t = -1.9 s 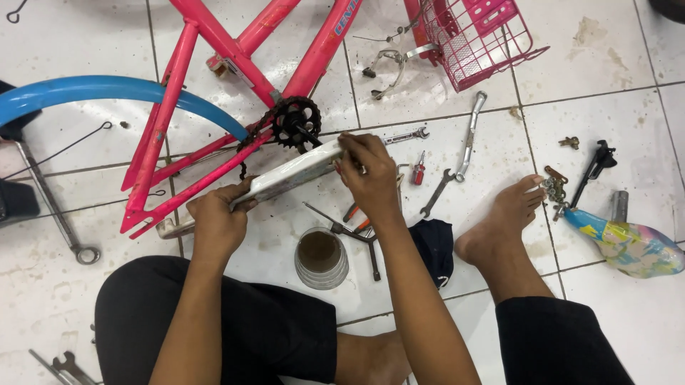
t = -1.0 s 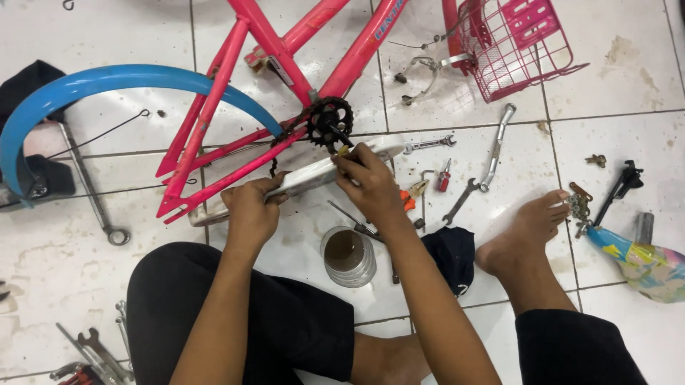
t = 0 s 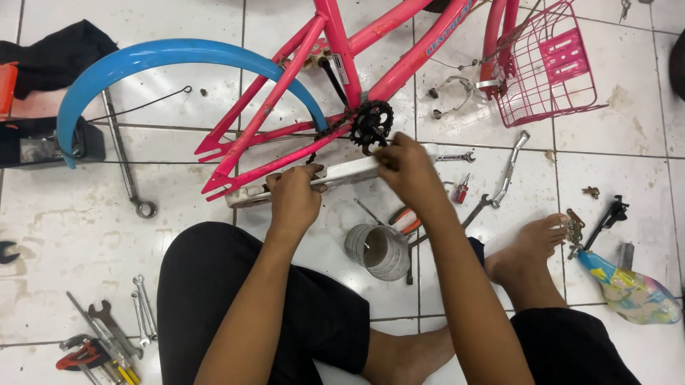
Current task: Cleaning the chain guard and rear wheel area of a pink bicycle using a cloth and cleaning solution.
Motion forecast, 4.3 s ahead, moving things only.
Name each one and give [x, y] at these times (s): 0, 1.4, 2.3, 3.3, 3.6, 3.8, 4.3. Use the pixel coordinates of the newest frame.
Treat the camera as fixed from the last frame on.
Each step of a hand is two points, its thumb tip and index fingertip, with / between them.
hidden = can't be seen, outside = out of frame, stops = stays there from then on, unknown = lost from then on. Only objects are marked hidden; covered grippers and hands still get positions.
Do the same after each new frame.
small dirty yellow sponge: [379, 156] [409, 161] [431, 162] [432, 160] [427, 165] [413, 165] [392, 165]
right hand: [379, 173]/[376, 162] [407, 165]/[410, 163] [431, 156]/[436, 158] [432, 151]/[435, 150] [426, 158]/[431, 157] [406, 161]/[412, 159] [381, 167]/[388, 166]

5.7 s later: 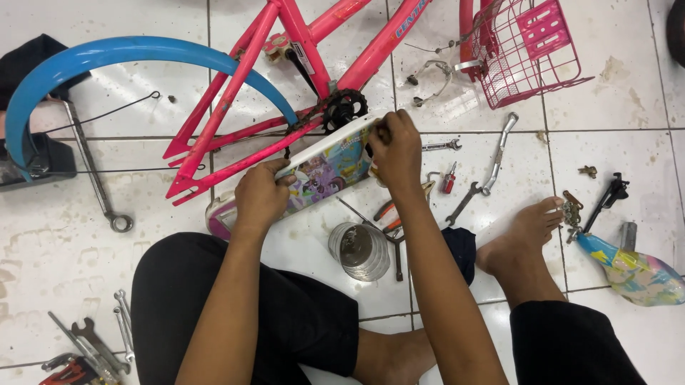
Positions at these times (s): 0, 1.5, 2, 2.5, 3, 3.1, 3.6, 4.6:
small dirty yellow sponge: [376, 137] [404, 200] [409, 292] hidden hidden hidden hidden hidden
clear ribbed plastic cup: [360, 250] [365, 251] [374, 266] [362, 274] [353, 275] [354, 273] [359, 275] [388, 278]
left hand: [291, 179]/[287, 167] [340, 276]/[348, 209] [372, 294]/[361, 238] [371, 300]/[373, 249] [371, 298]/[367, 247] [373, 299]/[366, 246] [371, 301]/[368, 246] [397, 305]/[394, 252]
right hand: [366, 135]/[374, 133] [408, 198]/[400, 178] [408, 304]/[404, 278] [379, 288]/[374, 280] [354, 286]/[352, 285] [354, 286]/[353, 286] [378, 293]/[374, 286] [399, 299]/[396, 301]

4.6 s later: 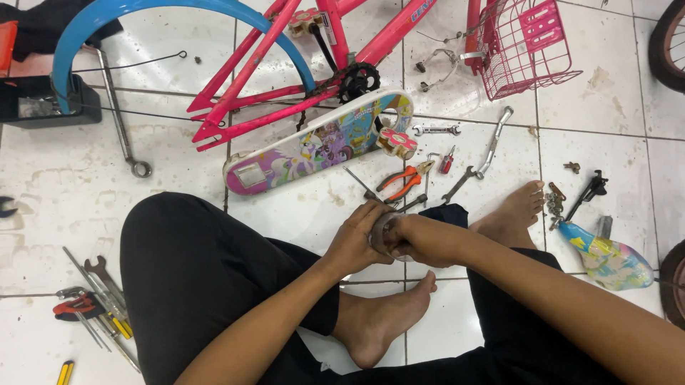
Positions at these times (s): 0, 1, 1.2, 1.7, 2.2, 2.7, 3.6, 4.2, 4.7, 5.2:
small dirty yellow sponge: hidden [384, 230] [383, 231] [380, 232] [389, 222] [385, 222] [380, 217] [376, 227] [403, 199] [508, 185]
clear ribbed plastic cup: [385, 233] [378, 222] [377, 221] [376, 221] [378, 220] [375, 218] [373, 213] [372, 215] [383, 204] [482, 193]
left hand: [390, 260]/[391, 214] [387, 249]/[385, 203] [387, 245]/[384, 199] [384, 245]/[383, 200] [385, 246]/[383, 200] [387, 243]/[383, 198] [381, 238]/[380, 195] [381, 239]/[379, 195] [390, 229]/[384, 190] [491, 218]/[482, 178]
right hand: [394, 251]/[391, 255] [380, 240]/[379, 236] [379, 235]/[380, 234] [383, 237]/[378, 231] [382, 239]/[378, 236] [377, 236]/[377, 236] [376, 230]/[376, 227] [379, 228]/[374, 225] [402, 214]/[397, 196] [504, 195]/[504, 178]

